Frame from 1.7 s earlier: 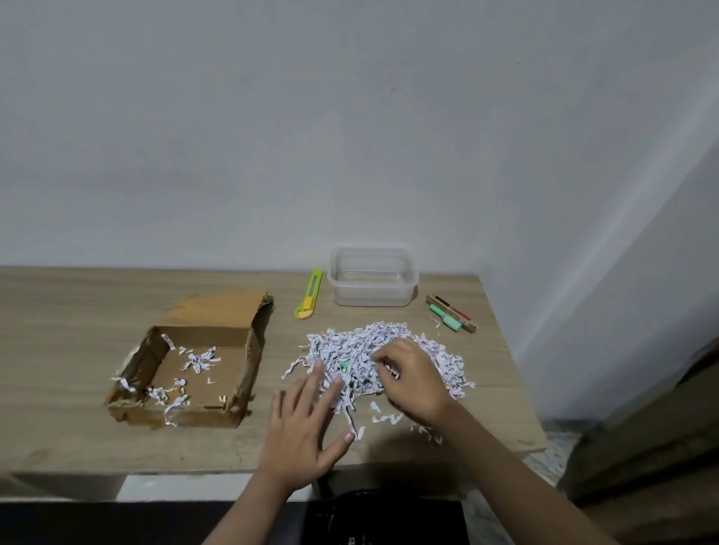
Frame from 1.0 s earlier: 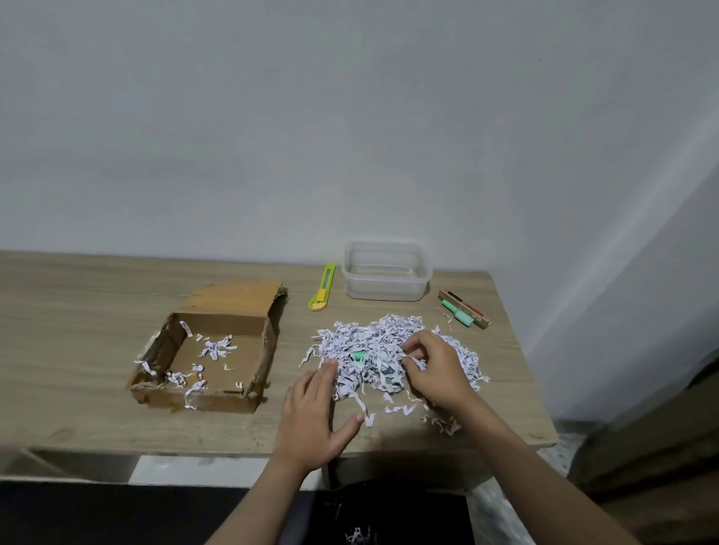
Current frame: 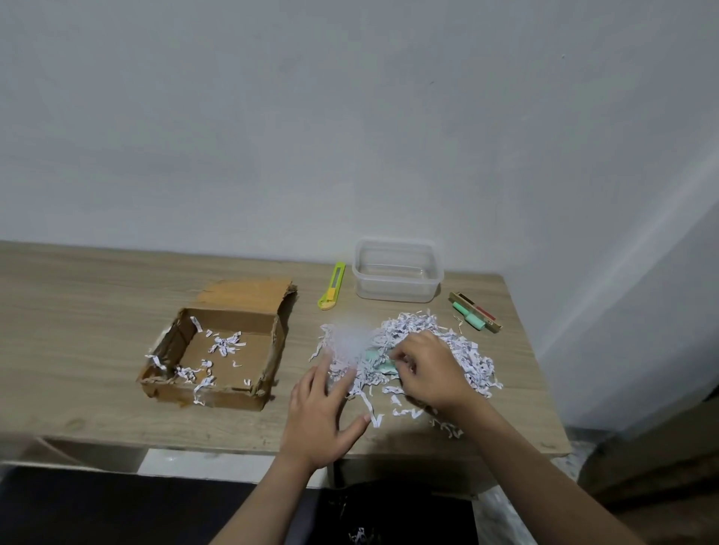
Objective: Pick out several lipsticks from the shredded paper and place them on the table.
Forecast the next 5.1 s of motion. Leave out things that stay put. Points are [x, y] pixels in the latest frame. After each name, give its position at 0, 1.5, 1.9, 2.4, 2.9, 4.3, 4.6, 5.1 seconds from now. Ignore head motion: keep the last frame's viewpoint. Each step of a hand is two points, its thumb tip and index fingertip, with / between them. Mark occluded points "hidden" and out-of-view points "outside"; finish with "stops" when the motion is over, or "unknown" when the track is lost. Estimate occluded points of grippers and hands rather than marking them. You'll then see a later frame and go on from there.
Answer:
pile of white shredded paper: [399, 348] [404, 346] [402, 344] [402, 348] [407, 349] [406, 362] stops
bundle of green and gold lipsticks: [380, 361] [379, 365] [387, 363] [383, 364] [389, 368] [376, 359] [381, 351] [409, 340]
left hand: [369, 414]/[355, 364] [368, 416]/[344, 356] [385, 438]/[370, 371] [355, 413]/[357, 348] [372, 365]/[376, 344] [372, 357]/[366, 336] [374, 352]/[367, 335] [370, 348]/[370, 355]
right hand: [399, 360]/[390, 358] [400, 381]/[387, 377] [391, 359]/[389, 351] [392, 370]/[399, 357] [386, 381]/[388, 345] [416, 355]/[420, 353] [381, 371]/[382, 331] [412, 343]/[417, 331]

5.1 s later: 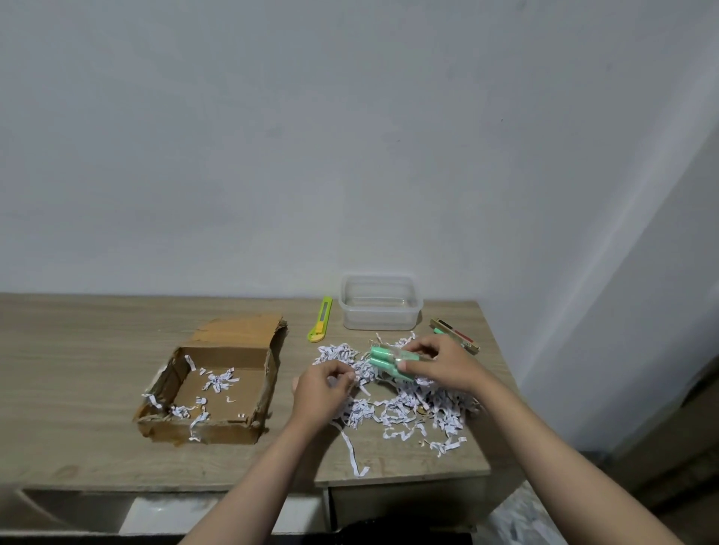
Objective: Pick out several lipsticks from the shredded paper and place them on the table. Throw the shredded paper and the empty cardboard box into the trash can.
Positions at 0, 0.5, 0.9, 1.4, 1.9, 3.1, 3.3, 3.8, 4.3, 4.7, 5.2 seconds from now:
pile of white shredded paper: [395, 396] [395, 396] [395, 396] [388, 391] [386, 388] [456, 447] [464, 517] outside outside outside outside
bundle of green and gold lipsticks: [393, 362] [470, 306] [460, 318] stops
small clump of paper shreds: hidden hidden hidden hidden hidden hidden hidden [407, 464] [407, 464] [407, 464] [403, 442]
left hand: [358, 373]/[359, 379] [346, 395]/[319, 364] [345, 391]/[315, 362] [347, 391]/[317, 365] [351, 382]/[328, 362] [430, 469]/[443, 437] outside/[447, 517] outside [387, 518]/[400, 534] [382, 486]/[388, 491] [356, 431]/[340, 399]
right hand: [396, 365]/[400, 354] [463, 315]/[477, 311] [451, 320]/[464, 324] [429, 354]/[430, 351] [428, 388]/[442, 362] [476, 483]/[480, 456] outside outside outside [433, 497]/[448, 480] [390, 416]/[433, 380]

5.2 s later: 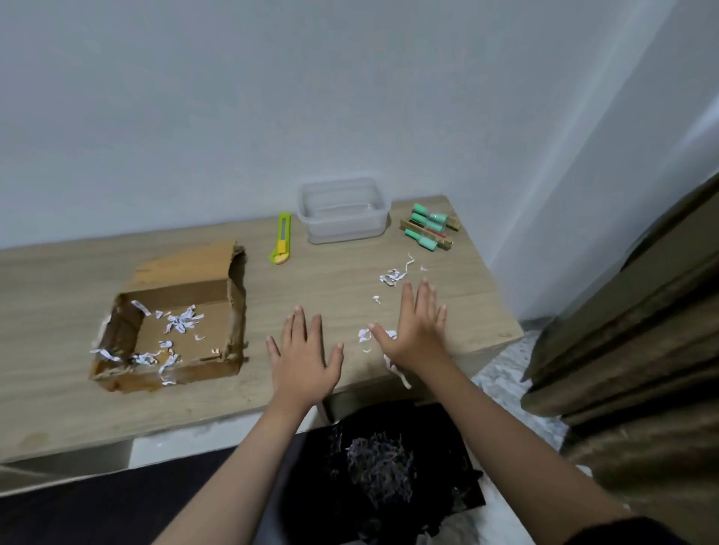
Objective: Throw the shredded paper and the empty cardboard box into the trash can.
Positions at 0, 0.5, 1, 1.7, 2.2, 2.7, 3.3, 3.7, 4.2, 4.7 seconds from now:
brown cardboard box: [175, 327] [175, 327] [175, 327] [175, 327] [175, 327] [175, 327] [175, 327] [175, 327] [193, 326] [220, 317]
small clump of paper shreds: [386, 344] [381, 306] [372, 351] [392, 435] hidden hidden hidden hidden hidden hidden
tiny white paper scrap: hidden hidden [349, 340] [349, 340] [349, 340] [357, 359] [403, 426] hidden hidden hidden
left hand: [339, 344]/[317, 316] [339, 342]/[317, 315] [340, 342]/[317, 316] [338, 342]/[317, 317] [339, 342]/[317, 318] [338, 344]/[317, 318] [336, 366]/[324, 331] [294, 373]/[296, 357] [151, 391]/[79, 344] [163, 382]/[109, 329]
right hand: [371, 323]/[409, 282] [369, 289]/[377, 269] [370, 355]/[361, 352] [385, 421]/[388, 414] [379, 353]/[375, 335] [359, 360]/[362, 359] [405, 428]/[401, 437] [359, 365]/[349, 362] [223, 268]/[242, 261] [229, 245]/[209, 266]

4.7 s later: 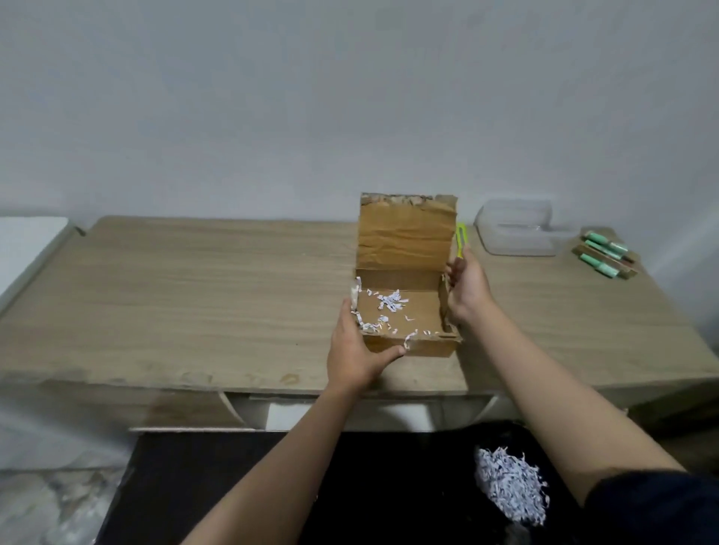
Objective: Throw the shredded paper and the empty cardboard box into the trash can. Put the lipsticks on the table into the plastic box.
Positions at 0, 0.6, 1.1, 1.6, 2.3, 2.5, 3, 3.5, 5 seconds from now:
brown cardboard box: [404, 306] [404, 310] [544, 338] [568, 470] [502, 467] [502, 467] [502, 467] hidden hidden
bundle of green and gold lipsticks: [608, 245] [608, 245] [608, 245] [608, 245] [608, 245] [608, 245] [608, 245] [600, 244] [513, 224]
bundle of green, gold and red lipsticks: [603, 262] [603, 262] [603, 262] [603, 262] [603, 262] [603, 262] [603, 262] [595, 254] [507, 231]
left hand: [410, 350]/[351, 297] [390, 334]/[370, 302] [570, 388]/[546, 342] outside/[589, 487] [602, 476]/[566, 431] [592, 414]/[567, 379] [532, 298]/[500, 274] [525, 293]/[495, 271] [530, 289]/[500, 263]
right hand: [463, 242]/[448, 258] [425, 317]/[442, 289] [607, 378]/[637, 335] [692, 534]/[706, 492] [655, 449]/[659, 426] [665, 400]/[663, 381] [614, 280]/[627, 259] [581, 264]/[595, 234] [516, 239]/[499, 222]

